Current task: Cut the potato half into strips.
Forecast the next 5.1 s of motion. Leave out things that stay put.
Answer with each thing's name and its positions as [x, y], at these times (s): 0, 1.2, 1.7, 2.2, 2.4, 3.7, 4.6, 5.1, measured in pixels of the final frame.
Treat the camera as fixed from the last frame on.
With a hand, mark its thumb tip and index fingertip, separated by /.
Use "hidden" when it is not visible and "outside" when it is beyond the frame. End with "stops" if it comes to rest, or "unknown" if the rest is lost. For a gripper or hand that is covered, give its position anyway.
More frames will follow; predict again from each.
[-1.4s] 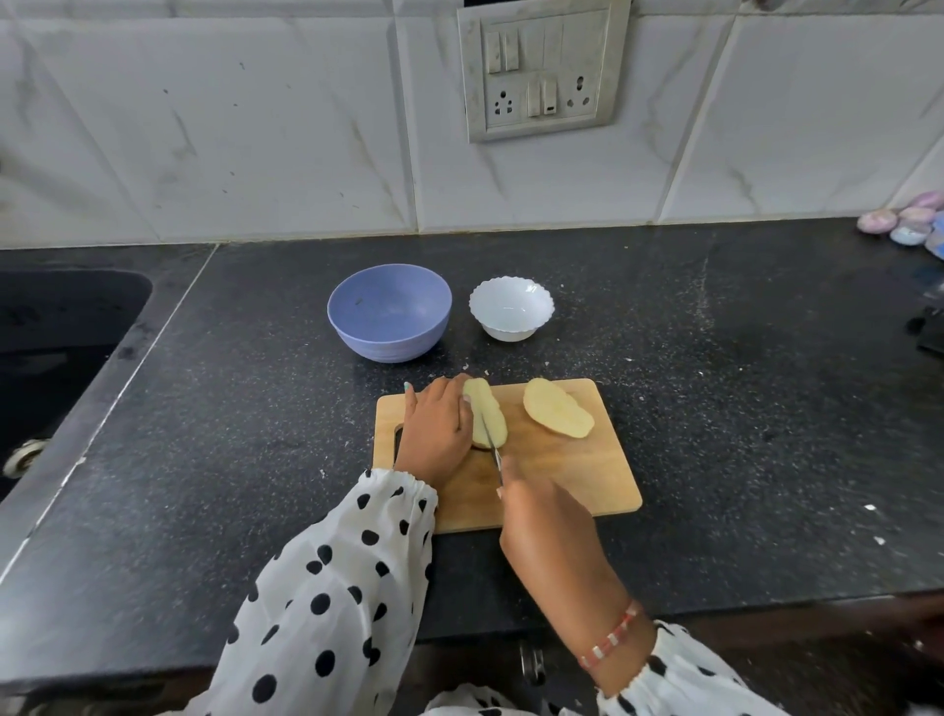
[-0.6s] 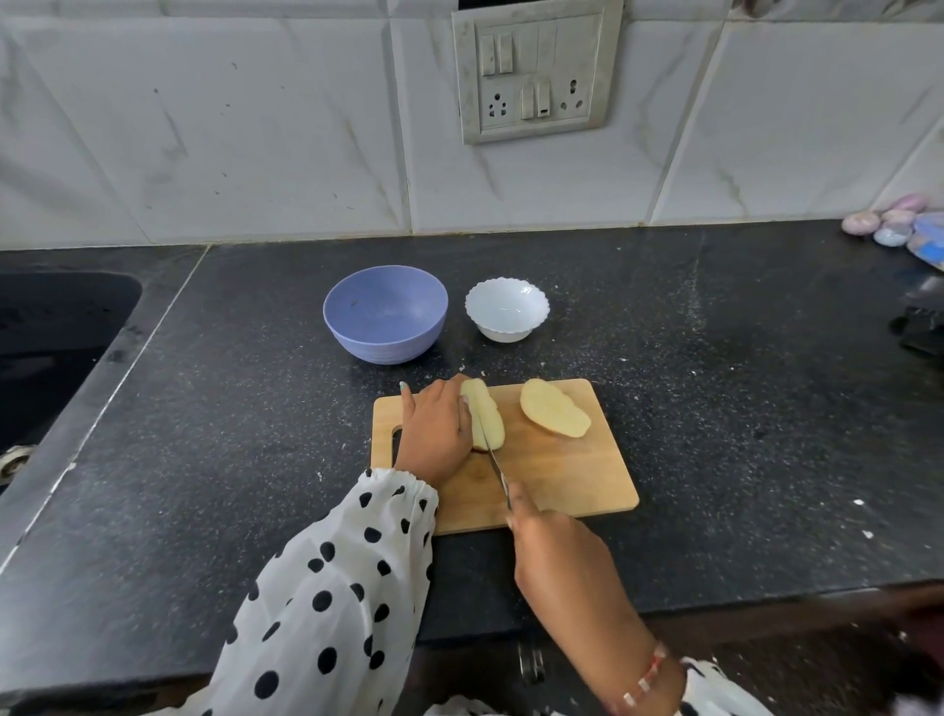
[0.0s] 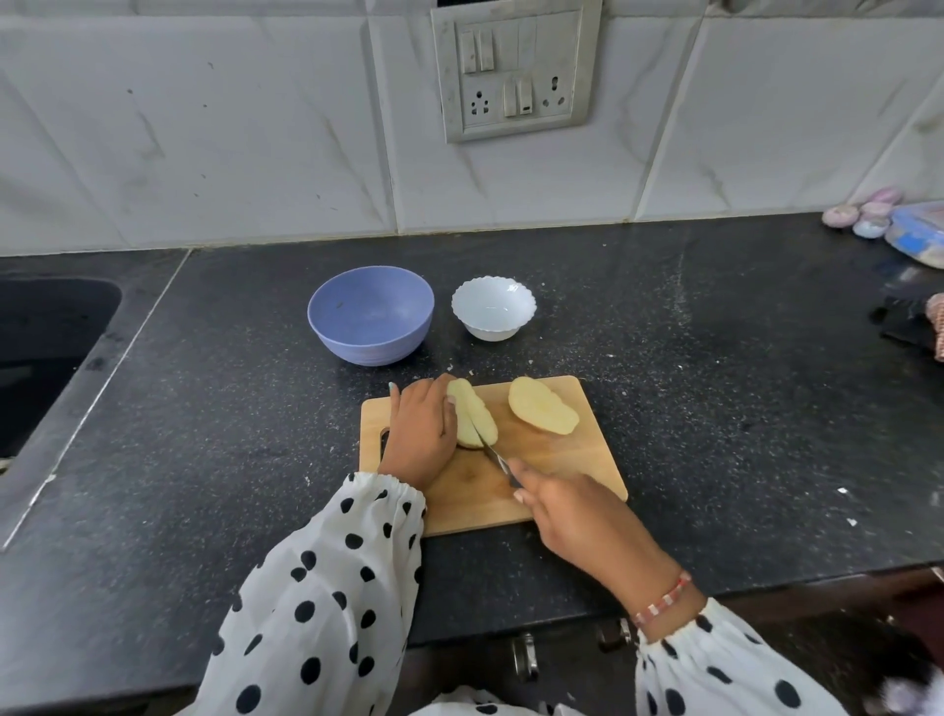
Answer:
black-handled paring knife: [506, 469] [488, 453] [504, 434] [486, 446] [482, 445] [480, 438] [507, 455] [487, 456]
potato half: [472, 415] [474, 412] [481, 405] [472, 402] [470, 402] [461, 398] [468, 427] [469, 431]
left hand: [447, 395]/[445, 373] [484, 418]/[465, 386] [491, 409]/[473, 366] [473, 404]/[462, 364] [480, 404]/[468, 362] [477, 401]/[466, 384] [477, 445]/[470, 416] [482, 455]/[457, 401]
right hand: [514, 481]/[500, 438] [489, 476]/[492, 425] [505, 434]/[499, 424] [489, 459]/[486, 410] [488, 457]/[484, 410] [484, 447]/[476, 405] [516, 455]/[495, 429] [491, 466]/[489, 440]

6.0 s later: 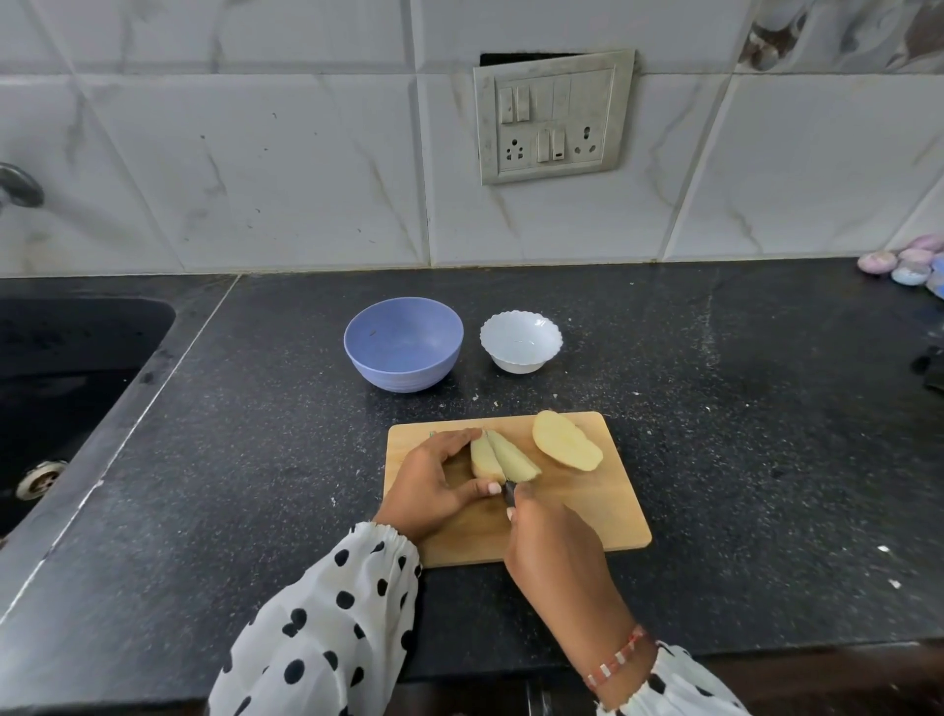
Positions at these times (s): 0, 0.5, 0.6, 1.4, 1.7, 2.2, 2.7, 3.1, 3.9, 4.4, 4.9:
black-handled paring knife: [507, 487] [523, 488] [525, 489] [519, 490] [530, 488] [529, 468] [516, 494] [516, 497] [542, 460] [525, 487] [506, 489]
potato half: [490, 458] [485, 462] [484, 463] [483, 456] [474, 450] [478, 461] [475, 459] [478, 459] [465, 448] [475, 479] [474, 467]
narrow potato wedge: [516, 459] [518, 455] [520, 455] [523, 459] stops
left hand: [503, 483]/[483, 425] [508, 493]/[483, 427] [509, 495]/[483, 426] [493, 475]/[476, 427] [473, 467]/[462, 428] [454, 469]/[454, 433] [456, 449]/[450, 420] [483, 463]/[463, 419] [462, 449]/[485, 436] [480, 490]/[470, 448] [483, 474]/[456, 427]
right hand: [510, 502]/[511, 460] [523, 491]/[526, 455] [526, 488]/[523, 464] [521, 495]/[524, 459] [530, 495]/[535, 457] [529, 479]/[527, 451] [522, 501]/[515, 482] [524, 507]/[519, 479] [548, 479]/[542, 448] [532, 501]/[523, 475] [512, 497]/[503, 465]

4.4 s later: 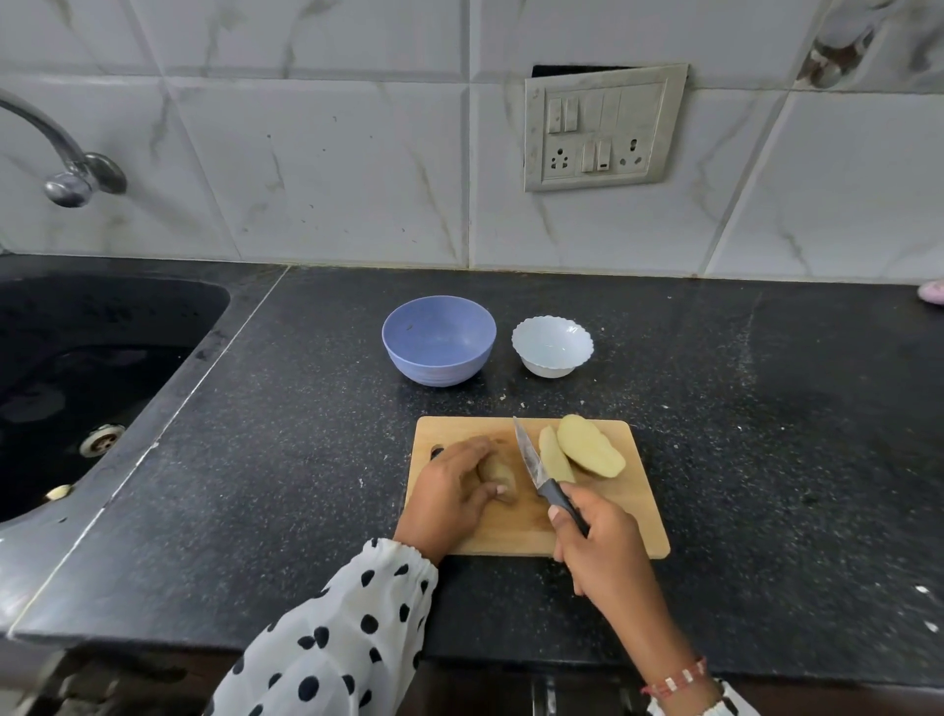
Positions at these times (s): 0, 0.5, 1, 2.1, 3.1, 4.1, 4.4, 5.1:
black-handled paring knife: [546, 486] [527, 486] [517, 476] [522, 486] [525, 491] [530, 484] [519, 475] [521, 478]
left hand: [501, 485]/[495, 444] [505, 470]/[483, 422] stops
right hand: [552, 499]/[544, 474] [532, 493]/[526, 462] [524, 490]/[526, 441] [526, 494]/[529, 449] [529, 505]/[529, 458] [536, 487]/[536, 443] [522, 477]/[520, 438] [525, 488]/[521, 443]

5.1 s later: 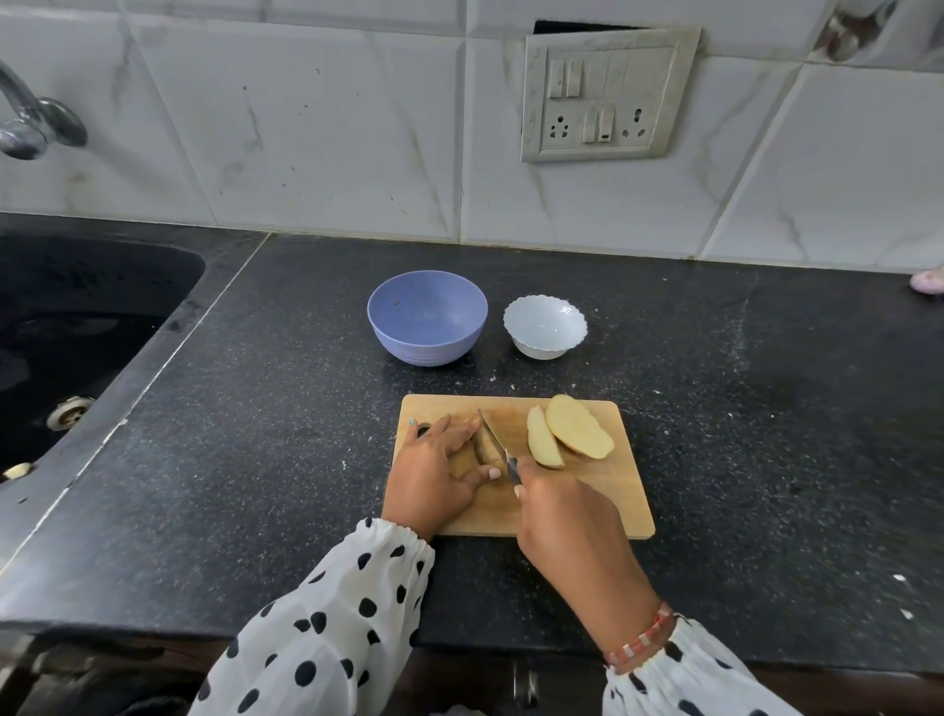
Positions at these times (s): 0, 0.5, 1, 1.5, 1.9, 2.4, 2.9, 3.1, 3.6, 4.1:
black-handled paring knife: [510, 464] [513, 478] [514, 473] [506, 446] [494, 447] [500, 448] [519, 474] [519, 479] [532, 504] [538, 458]
left hand: [497, 460]/[476, 405] [499, 461]/[477, 406] [503, 467]/[484, 409] [496, 449]/[474, 389] stops
right hand: [515, 474]/[512, 427] [514, 497]/[517, 443] [515, 486]/[515, 434] [508, 452]/[499, 437] [500, 461]/[501, 407] [510, 457]/[507, 408] [526, 492]/[519, 439] [526, 503]/[523, 443] [541, 530]/[535, 466] [545, 461]/[535, 429]

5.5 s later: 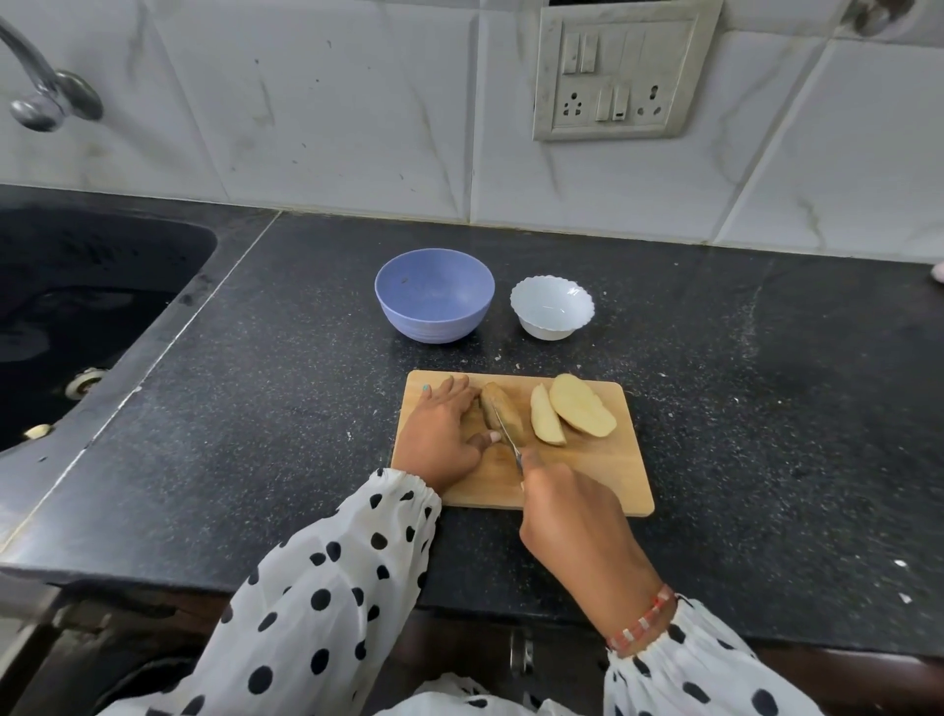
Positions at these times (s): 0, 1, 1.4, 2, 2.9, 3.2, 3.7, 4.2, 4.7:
black-handled paring knife: [519, 459] [539, 483] [537, 474] [510, 412] [528, 437] [532, 457] [514, 431] stops
potato half: [500, 410] [501, 407] [499, 400] [491, 398] [489, 393] [477, 400] stops
left hand: [498, 425]/[478, 373] [498, 421]/[481, 369] [496, 412]/[488, 357] [492, 412]/[476, 367] [500, 404]/[481, 380] [454, 401]/[479, 377] [470, 403]/[475, 383] [464, 406]/[474, 391] [463, 406]/[473, 390]
right hand: [524, 487]/[519, 427] [548, 487]/[540, 486] [541, 475]/[530, 454] [514, 410]/[510, 390] [530, 439]/[530, 416] [538, 457]/[532, 438] [517, 435]/[515, 413] [516, 461]/[514, 406] [515, 441]/[515, 400]

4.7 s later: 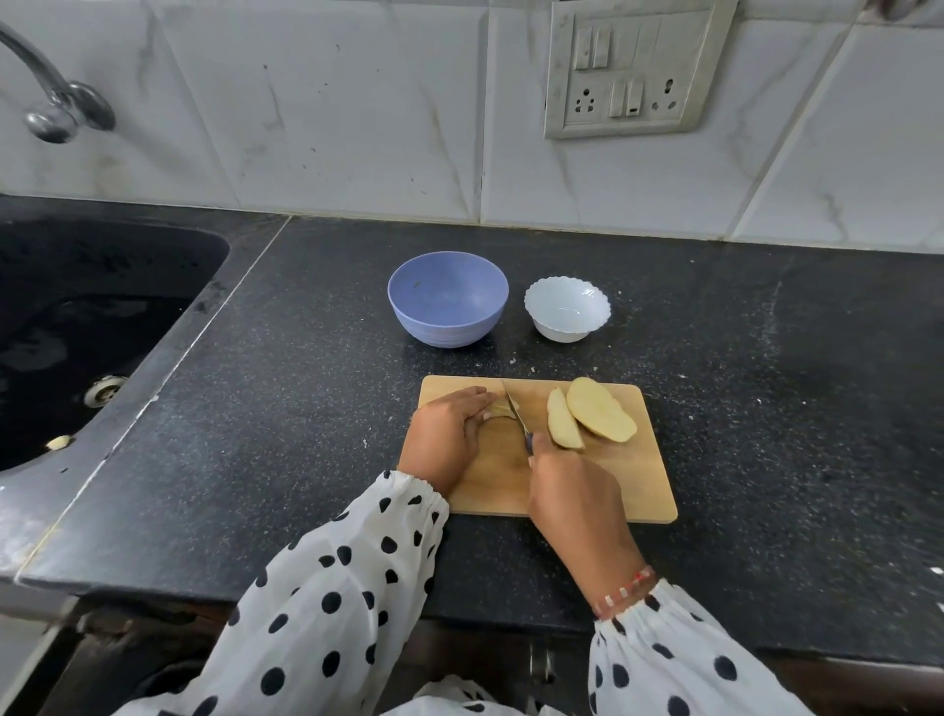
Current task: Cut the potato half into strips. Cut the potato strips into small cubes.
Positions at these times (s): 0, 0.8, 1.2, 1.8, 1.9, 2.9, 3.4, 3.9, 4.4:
black-handled paring knife: [528, 437] [525, 441] [518, 439] [543, 436] [547, 435] [580, 447] [550, 448] [546, 449] [533, 443]
left hand: [480, 412]/[489, 396] [487, 411]/[490, 394] [483, 412]/[490, 395] [482, 412]/[492, 393] [485, 412]/[492, 391] [487, 409]/[487, 384] [481, 402]/[483, 397] [481, 385]/[475, 397] [483, 415]/[484, 395]
right hand: [533, 448]/[533, 405] [528, 449]/[533, 407] [529, 467]/[530, 407] [554, 436]/[542, 436] [565, 444]/[543, 451] [594, 462]/[558, 458] [553, 462]/[543, 448] [547, 461]/[542, 442] [537, 453]/[539, 421]

